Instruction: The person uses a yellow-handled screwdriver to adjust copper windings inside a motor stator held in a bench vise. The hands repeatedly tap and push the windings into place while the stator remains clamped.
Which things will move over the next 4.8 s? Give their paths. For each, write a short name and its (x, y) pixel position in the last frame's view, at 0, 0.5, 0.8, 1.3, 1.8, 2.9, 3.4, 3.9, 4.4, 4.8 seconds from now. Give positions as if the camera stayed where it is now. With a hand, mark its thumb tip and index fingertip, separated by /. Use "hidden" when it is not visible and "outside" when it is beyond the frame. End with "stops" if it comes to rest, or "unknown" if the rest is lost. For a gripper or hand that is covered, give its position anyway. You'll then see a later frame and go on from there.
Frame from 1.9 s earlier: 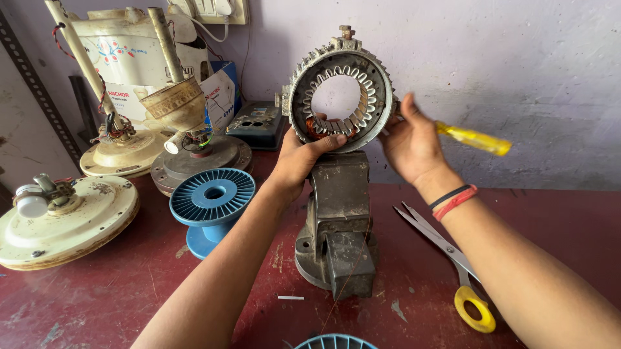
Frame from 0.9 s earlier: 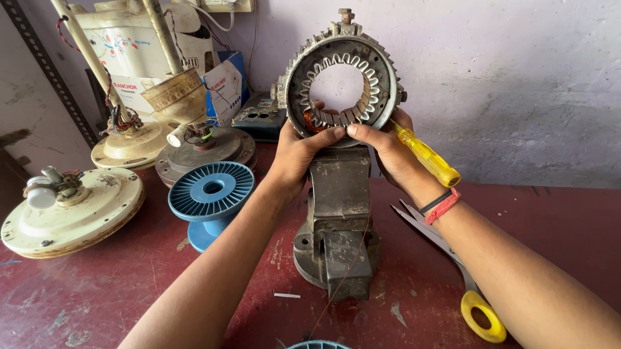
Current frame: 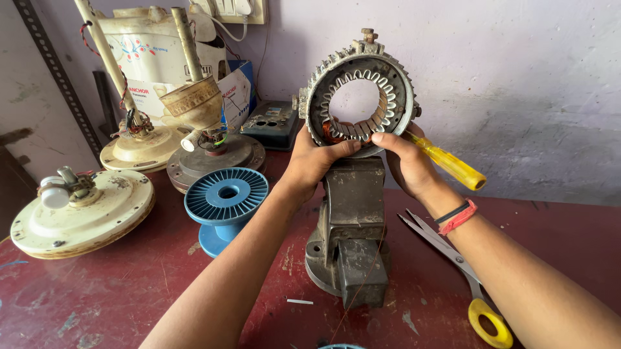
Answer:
yellow-handled screwdriver: (428, 148) (413, 147) (420, 150) (582, 54) (438, 120) (389, 204) (426, 186) (414, 185) (400, 194) (435, 110)
left hand: (357, 144)/(344, 121) (354, 143)/(340, 120) (352, 142)/(339, 117) (337, 133)/(336, 117) (334, 135)/(339, 122) (332, 136)/(340, 125) (336, 137)/(340, 125) (337, 136)/(341, 125) (344, 138)/(340, 123) (348, 139)/(341, 123)
right hand: (373, 138)/(367, 123) (365, 143)/(365, 129) (378, 138)/(371, 124) (495, 47)/(475, 59) (369, 138)/(370, 131) (356, 166)/(358, 166) (373, 152)/(375, 153) (367, 153)/(369, 151) (363, 160)/(369, 162) (370, 131)/(376, 121)

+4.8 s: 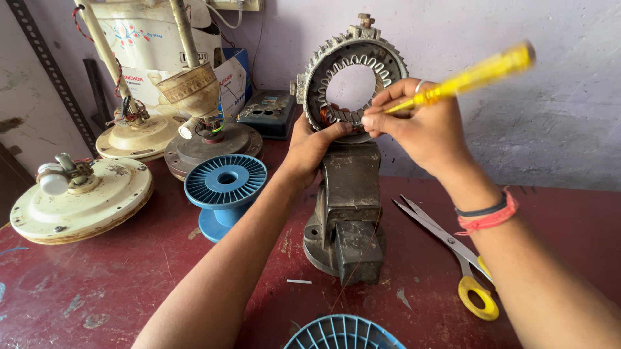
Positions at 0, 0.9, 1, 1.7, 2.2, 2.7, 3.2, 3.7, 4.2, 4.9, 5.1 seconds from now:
yellow-handled screwdriver: (432, 95) (413, 102) (413, 93) (386, 68) (397, 106) (441, 62) (384, 68) (390, 73) (431, 78) (409, 129) (429, 92)
left hand: (347, 125)/(340, 110) (348, 124)/(342, 111) (349, 125)/(343, 111) (349, 126)/(331, 100) (352, 128)/(336, 103) (354, 128)/(336, 101) (354, 126)/(338, 105) (356, 129)/(340, 103) (357, 130)/(339, 104) (351, 123)/(347, 107) (347, 126)/(346, 111)
right hand: (370, 116)/(375, 106) (369, 114)/(363, 122) (371, 113)/(364, 119) (364, 103)/(360, 105) (369, 119)/(367, 126) (393, 91)/(382, 97) (365, 95)/(363, 107) (369, 98)/(366, 110) (386, 101)/(378, 105) (373, 123)/(366, 129) (383, 107)/(375, 113)

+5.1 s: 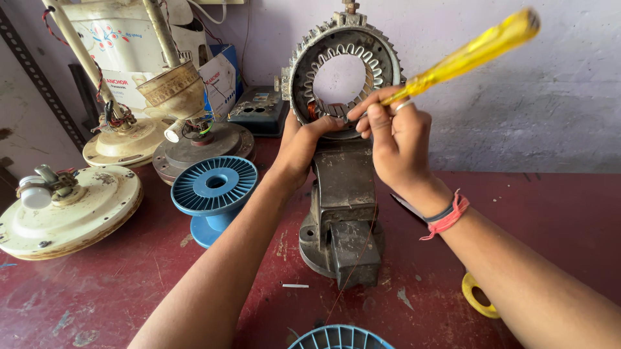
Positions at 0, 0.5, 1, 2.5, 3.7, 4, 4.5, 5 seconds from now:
yellow-handled screwdriver: (419, 84) (410, 71) (405, 140) (430, 108) (448, 96) (417, 85) (427, 100) (457, 114)
left hand: (336, 123)/(335, 107) (339, 133)/(330, 106) (337, 121)/(333, 105) (350, 126)/(326, 96) (351, 128)/(329, 101) (351, 129)/(328, 98) (349, 126)/(328, 99) (350, 126)/(323, 96)
right hand: (371, 102)/(363, 109) (364, 98)/(359, 105) (362, 126)/(358, 126) (377, 109)/(379, 108) (382, 106)/(384, 105) (365, 101)/(368, 103) (372, 106)/(378, 111) (392, 108)/(397, 107)

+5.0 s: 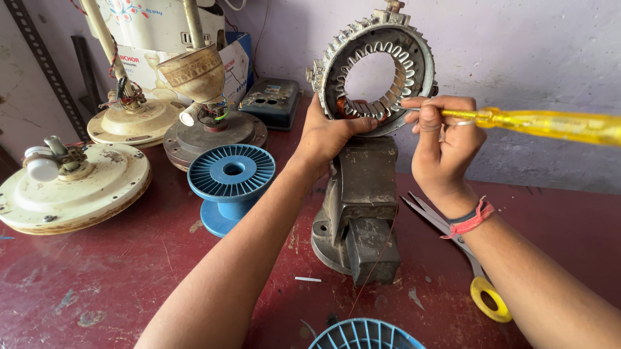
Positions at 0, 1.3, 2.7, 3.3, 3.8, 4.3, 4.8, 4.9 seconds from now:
yellow-handled screwdriver: (490, 118) (484, 106) (475, 112) (476, 101) (478, 114) (461, 137) (455, 147) (453, 146)
left hand: (376, 123)/(349, 92) (379, 125)/(360, 95) (377, 125)/(360, 97) (376, 126)/(360, 100) (376, 125)/(360, 98) (374, 121)/(342, 90) (375, 124)/(357, 99) (377, 125)/(360, 98)
right hand: (426, 107)/(428, 107) (421, 106)/(421, 105) (415, 106)/(417, 107) (415, 102)/(417, 107) (418, 108)/(417, 109) (410, 117)/(411, 114) (408, 122)/(412, 123) (408, 122)/(413, 123)

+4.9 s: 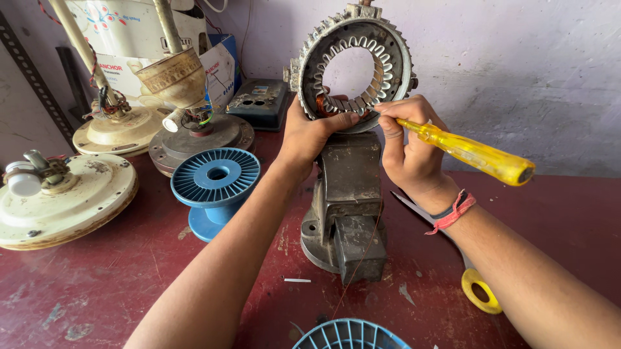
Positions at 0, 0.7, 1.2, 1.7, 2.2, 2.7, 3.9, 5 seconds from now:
yellow-handled screwdriver: (432, 135) (426, 144) (433, 144) (417, 144) (410, 155) (407, 141) (403, 140) (452, 122)
left hand: (356, 118)/(339, 92) (354, 115)/(343, 98) (357, 117)/(345, 96) (359, 115)/(345, 97) (357, 116)/(343, 97) (357, 114)/(343, 97) (354, 116)/(347, 102) (340, 114)/(334, 95)
right hand: (385, 113)/(391, 114) (381, 115)/(388, 112) (384, 114)/(391, 114) (376, 114)/(387, 119) (373, 120)/(378, 118) (373, 112)/(380, 118) (373, 114)/(375, 113) (391, 99)/(392, 94)

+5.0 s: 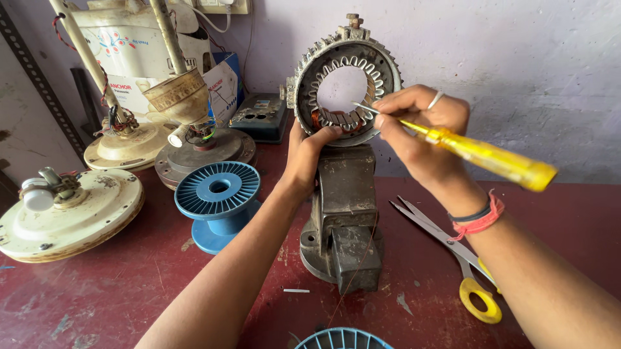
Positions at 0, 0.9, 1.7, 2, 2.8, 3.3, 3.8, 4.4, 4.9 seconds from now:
yellow-handled screwdriver: (441, 138) (426, 131) (443, 107) (421, 68) (402, 113) (423, 82) (377, 69) (388, 103) (421, 93)
left hand: (336, 130)/(331, 111) (328, 131)/(328, 115) (342, 133)/(330, 112) (342, 133)/(328, 113) (342, 134)/(331, 115) (347, 135)/(332, 114) stops
right hand: (382, 116)/(383, 112) (364, 128)/(368, 135) (384, 125)/(378, 115) (368, 106)/(365, 102) (358, 125)/(361, 129) (367, 111)/(365, 114) (356, 109)/(355, 114) (358, 122)/(360, 127) (371, 113)/(372, 117)

